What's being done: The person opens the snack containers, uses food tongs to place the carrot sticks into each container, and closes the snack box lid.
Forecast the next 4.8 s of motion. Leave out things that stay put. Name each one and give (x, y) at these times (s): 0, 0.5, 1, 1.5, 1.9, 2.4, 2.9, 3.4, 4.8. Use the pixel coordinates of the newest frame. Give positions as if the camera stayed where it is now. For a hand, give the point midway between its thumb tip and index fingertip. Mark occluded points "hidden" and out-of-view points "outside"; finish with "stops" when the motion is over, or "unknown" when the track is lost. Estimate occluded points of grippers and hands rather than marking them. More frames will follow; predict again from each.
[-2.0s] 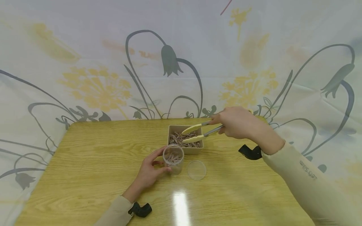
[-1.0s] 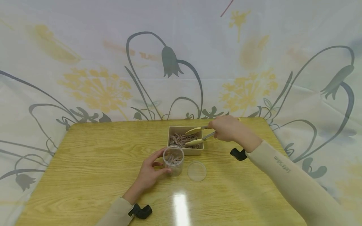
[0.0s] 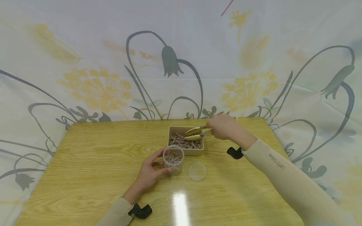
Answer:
yellow-tipped food tongs: (205, 130) (204, 133) (206, 132) (209, 131) (211, 128) (214, 124) (213, 128) (207, 138) (195, 141)
bunch of brownish snack sticks: hidden hidden (182, 139) (182, 136) (181, 131) (183, 127) (177, 134) (174, 151) (174, 157)
right hand: (211, 131) (208, 134) (210, 134) (214, 131) (217, 129) (221, 125) (221, 128) (213, 137) (201, 139)

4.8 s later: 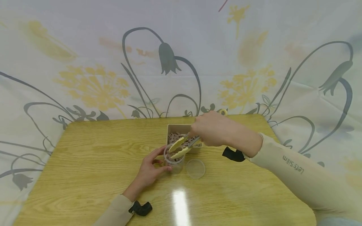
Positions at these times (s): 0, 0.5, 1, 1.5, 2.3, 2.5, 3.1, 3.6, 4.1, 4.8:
yellow-tipped food tongs: (193, 139) (195, 136) (193, 136) (194, 135) (199, 130) (204, 128) (205, 129) (204, 131) stops
right hand: (199, 138) (201, 136) (198, 137) (200, 136) (205, 131) (208, 128) (211, 129) (208, 132) stops

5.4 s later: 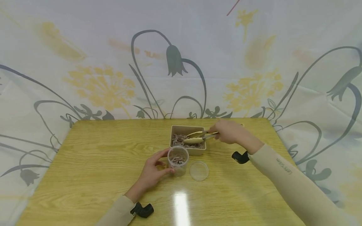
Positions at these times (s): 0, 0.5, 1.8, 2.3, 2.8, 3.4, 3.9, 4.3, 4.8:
yellow-tipped food tongs: (208, 134) (209, 132) (212, 131) (210, 142) (209, 143) (207, 142) (211, 134) (212, 132) (208, 135)
bunch of brownish snack sticks: (183, 139) (182, 137) (180, 132) (176, 144) (177, 149) (179, 155) hidden hidden hidden
right hand: (212, 135) (215, 132) (220, 133) (216, 143) (215, 143) (214, 141) (219, 135) (220, 133) (215, 135)

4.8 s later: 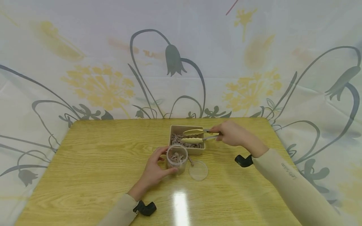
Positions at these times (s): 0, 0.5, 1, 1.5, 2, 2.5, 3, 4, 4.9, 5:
yellow-tipped food tongs: (207, 134) (204, 133) (203, 134) (204, 138) (208, 131) (211, 125) (208, 141) (208, 144) (226, 137) (230, 138)
bunch of brownish snack sticks: hidden hidden hidden (181, 142) (183, 137) (182, 128) (174, 147) (176, 156) hidden hidden
right hand: (214, 135) (209, 133) (210, 135) (210, 138) (215, 132) (219, 126) (215, 141) (215, 144) (233, 140) (237, 141)

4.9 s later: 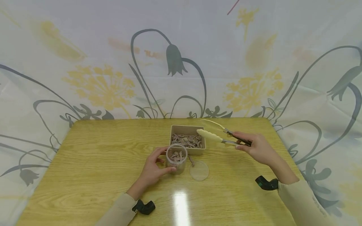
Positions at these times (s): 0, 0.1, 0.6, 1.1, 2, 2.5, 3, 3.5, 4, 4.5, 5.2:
yellow-tipped food tongs: (227, 137) (231, 138) (240, 144) stops
right hand: (234, 140) (238, 141) (246, 148) (247, 151) (246, 149) (246, 147) (231, 156) (209, 166) (202, 169) stops

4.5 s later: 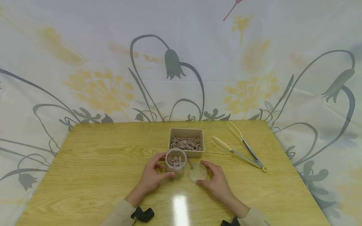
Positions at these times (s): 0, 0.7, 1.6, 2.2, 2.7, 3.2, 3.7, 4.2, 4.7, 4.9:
round clear plastic lid: (198, 174) (200, 175) (207, 173) (204, 176) (203, 176) (203, 169) (199, 156) (196, 153) (190, 151) (187, 150)
single brownish snack stick: (191, 164) (194, 165) (200, 173) hidden hidden (201, 175) stops
right hand: (199, 171) (200, 173) (208, 170) (205, 172) (204, 169) (205, 165) (201, 154) (197, 150) (189, 148) (186, 149)

